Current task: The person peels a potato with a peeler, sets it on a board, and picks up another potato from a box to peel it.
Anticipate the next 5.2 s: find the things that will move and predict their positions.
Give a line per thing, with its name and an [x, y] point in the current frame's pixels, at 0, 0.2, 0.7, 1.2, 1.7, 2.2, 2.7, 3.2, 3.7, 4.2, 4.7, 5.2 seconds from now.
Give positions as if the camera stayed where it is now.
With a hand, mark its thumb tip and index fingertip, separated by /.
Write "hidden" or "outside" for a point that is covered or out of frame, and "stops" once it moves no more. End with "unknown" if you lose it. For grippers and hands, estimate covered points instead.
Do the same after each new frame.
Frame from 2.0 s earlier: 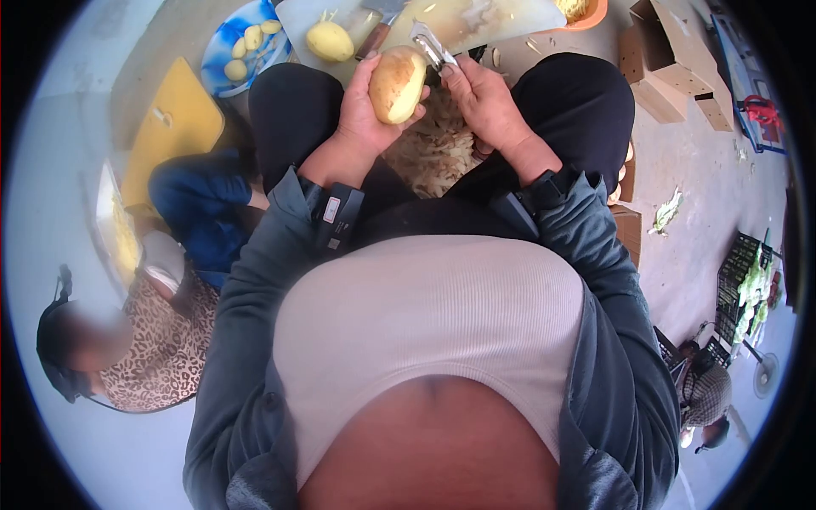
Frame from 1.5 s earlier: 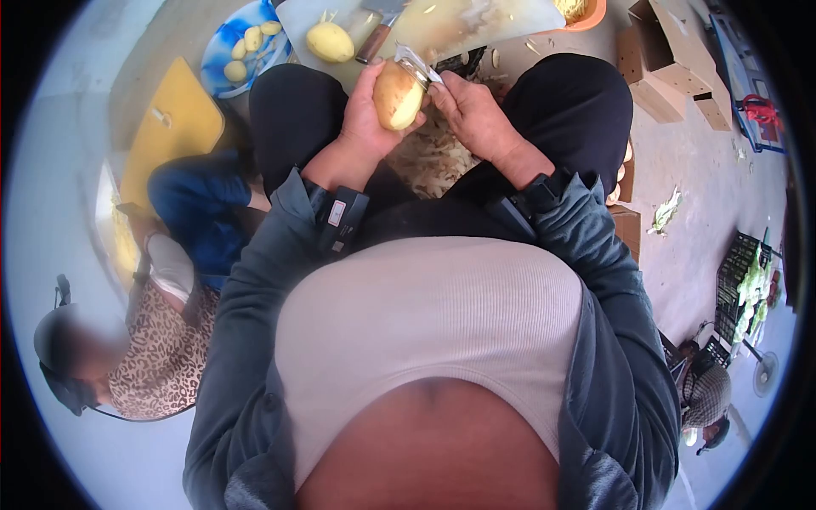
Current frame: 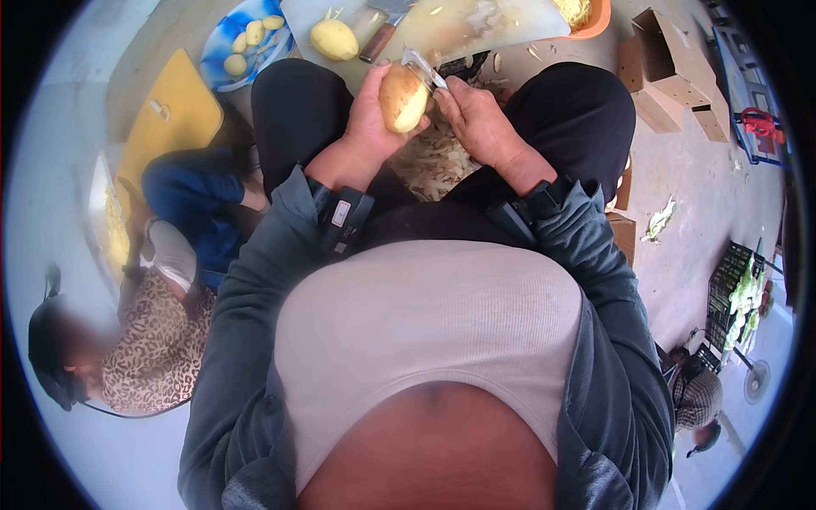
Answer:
large partly peeled potato: [403, 98] [403, 99] [394, 81] [412, 87] [412, 91] [406, 100] [392, 82] [405, 98] [403, 104] [410, 107] [399, 97] [392, 83]
metal vegetable peeler: [427, 71] [425, 74] [399, 115] [453, 64] [442, 58] [426, 74] [418, 78] [427, 71] [422, 82] [422, 76] [400, 106] [429, 77]
left hand: [384, 62]/[413, 69] [383, 63]/[410, 70] [369, 59]/[404, 60] [396, 57]/[415, 55] [393, 56]/[423, 63] [387, 62]/[411, 67] [369, 53]/[401, 56] [386, 62]/[412, 71] [383, 70]/[403, 76] [393, 73]/[413, 81] [378, 70]/[404, 73] [368, 54]/[396, 57]
right hand: [437, 95]/[447, 101] [432, 100]/[441, 104] [417, 129]/[420, 128] [433, 94]/[449, 78] [455, 78]/[458, 85] [437, 99]/[447, 101] [433, 102]/[433, 101] [439, 93]/[447, 98] [434, 105]/[447, 108] [432, 99]/[445, 101] [419, 125]/[425, 117] [439, 105]/[436, 114]

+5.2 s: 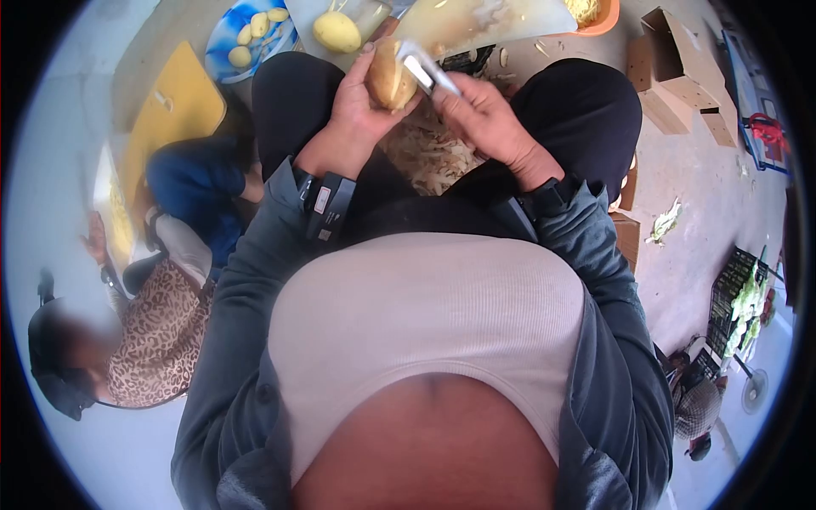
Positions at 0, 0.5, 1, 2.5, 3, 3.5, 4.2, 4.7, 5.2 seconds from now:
large partly peeled potato: [391, 75] [403, 77] [402, 65] [429, 99] [422, 98] [416, 106] [403, 90] [407, 99] [399, 101]
metal vegetable peeler: [427, 69] [447, 59] [455, 62] [475, 47] [460, 61] [451, 65] [442, 55] [437, 62] [424, 72]
left hand: [367, 46]/[395, 49] [387, 49]/[413, 44] [378, 44]/[403, 30] [432, 93]/[441, 67] [415, 73]/[438, 72] [405, 73]/[433, 79] [387, 55]/[420, 61] [392, 63]/[421, 71] [383, 65]/[407, 71]
right hand: [436, 98]/[434, 107] [431, 96]/[441, 84] [422, 94]/[437, 88] [490, 71]/[483, 87] [480, 77]/[481, 94] [465, 83]/[471, 98] [454, 78]/[461, 86] [448, 86]/[463, 96] [432, 100]/[448, 103]

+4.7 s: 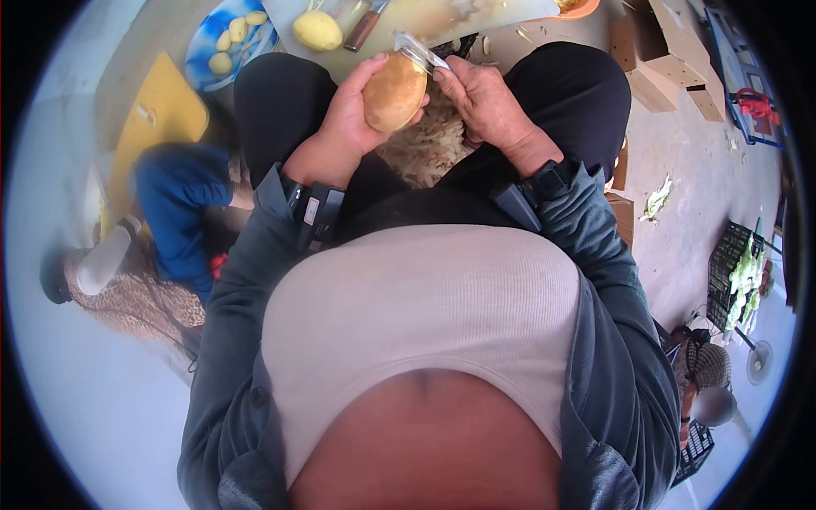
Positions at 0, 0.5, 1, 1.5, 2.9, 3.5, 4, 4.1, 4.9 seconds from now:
large partly peeled potato: [395, 92] [387, 95] [376, 77] [392, 77] [372, 69] [402, 71] [404, 78] [404, 81] [402, 90]
metal vegetable peeler: [423, 54] [411, 63] [383, 107] [431, 49] [381, 105] [440, 32] [438, 40] [437, 42] [430, 46]
left hand: [378, 57]/[408, 63] [369, 60]/[393, 64] [353, 55]/[386, 55] [368, 47]/[391, 46] [346, 54]/[384, 48] [377, 42]/[411, 36] [390, 52]/[421, 50] [391, 54]/[420, 52] [392, 61]/[417, 60]
right hand: [436, 76]/[452, 85] [421, 91]/[437, 93] [404, 119]/[415, 112] [404, 90]/[430, 61] [404, 118]/[412, 112] [449, 53]/[442, 65] [453, 60]/[457, 76] [450, 63]/[456, 78] [443, 65]/[449, 81]

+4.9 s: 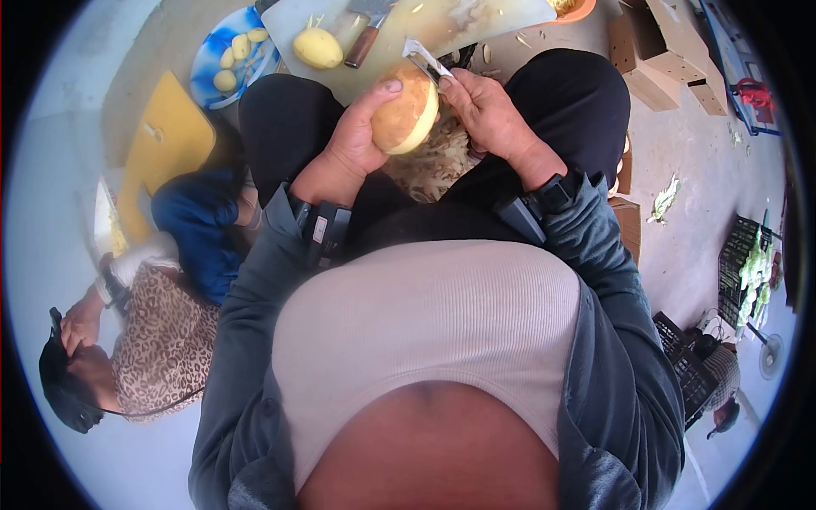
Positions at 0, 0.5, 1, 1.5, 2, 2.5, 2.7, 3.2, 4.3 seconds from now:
large partly peeled potato: [404, 110] [396, 97] [395, 98] [393, 111] [387, 105] [380, 87] [395, 96] [379, 92] [395, 95]
metal vegetable peeler: [430, 64] [423, 64] [425, 61] [410, 81] [391, 107] [436, 67] [436, 69] [430, 78] [453, 53]
left hand: [392, 81]/[417, 78] [368, 63]/[405, 63] [369, 63]/[405, 64] [369, 74]/[397, 75] [358, 80]/[389, 76] [348, 61]/[380, 52] [371, 66]/[394, 60] [344, 64]/[381, 49] [363, 68]/[401, 53]
right hand: [443, 82]/[451, 98] [437, 90]/[441, 98] [439, 79]/[447, 87] [426, 104]/[440, 106] [411, 130]/[421, 126] [420, 99]/[430, 89] [413, 104]/[433, 93] [411, 112]/[425, 99] [462, 77]/[459, 74]

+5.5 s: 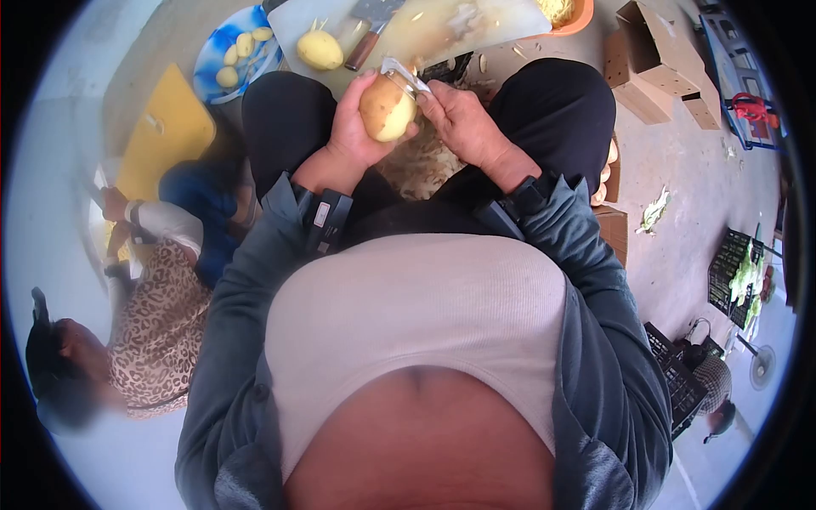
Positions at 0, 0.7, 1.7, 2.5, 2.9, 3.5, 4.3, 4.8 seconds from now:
large partly peeled potato: [388, 107] [385, 113] [374, 93] [386, 95] [390, 100] [388, 107] stops
metal vegetable peeler: [408, 78] [401, 86] [382, 122] [436, 74] [423, 57] [416, 66] [404, 80] [399, 85]
left hand: [370, 71]/[400, 72] [365, 76]/[395, 78] [348, 72]/[387, 69] [366, 65]/[393, 62] [366, 65]/[403, 69] [369, 70]/[406, 76] stops
right hand: [420, 99]/[431, 106] [413, 109]/[425, 112] [401, 138]/[406, 135] [421, 102]/[435, 87] [437, 77]/[436, 85] [429, 86]/[431, 100] [420, 98]/[426, 107] [414, 104]/[428, 107]

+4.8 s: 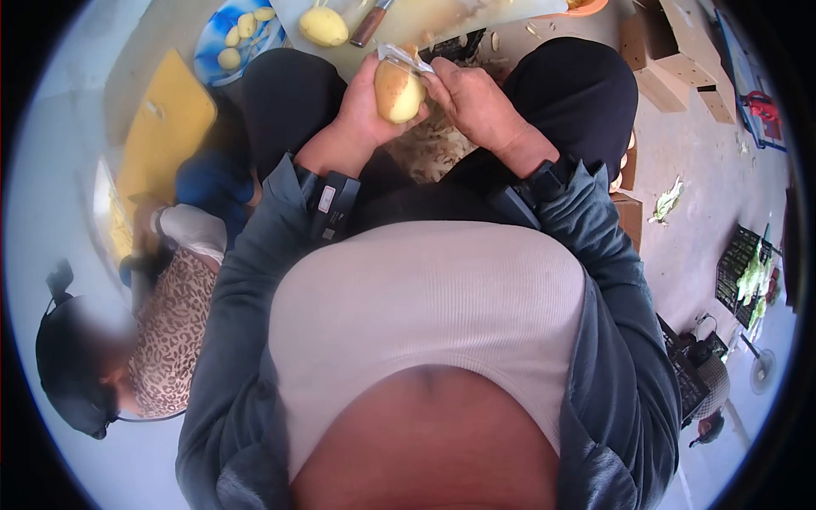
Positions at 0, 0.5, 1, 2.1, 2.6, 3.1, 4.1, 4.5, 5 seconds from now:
large partly peeled potato: [399, 87] [388, 84] [373, 76] [398, 79] [395, 86] [396, 93] [394, 82] [394, 85] [389, 92]
metal vegetable peeler: [408, 60] [387, 89] [385, 102] [426, 38] [418, 47] [416, 55] [399, 78] [410, 63] [405, 69]
left hand: [377, 50]/[409, 55] [367, 52]/[396, 58] [345, 59]/[381, 54] [379, 38]/[412, 52] [378, 44]/[406, 58] [378, 51]/[405, 64] [376, 45]/[401, 56] [368, 47]/[399, 57] [365, 53]/[390, 59]
right hand: [425, 80]/[440, 84] [410, 103]/[422, 99] [406, 117]/[410, 106] [442, 54]/[441, 65] [434, 67]/[439, 77] [430, 74]/[443, 83] [419, 95]/[422, 94] [425, 83]/[439, 86] [421, 86]/[437, 90]

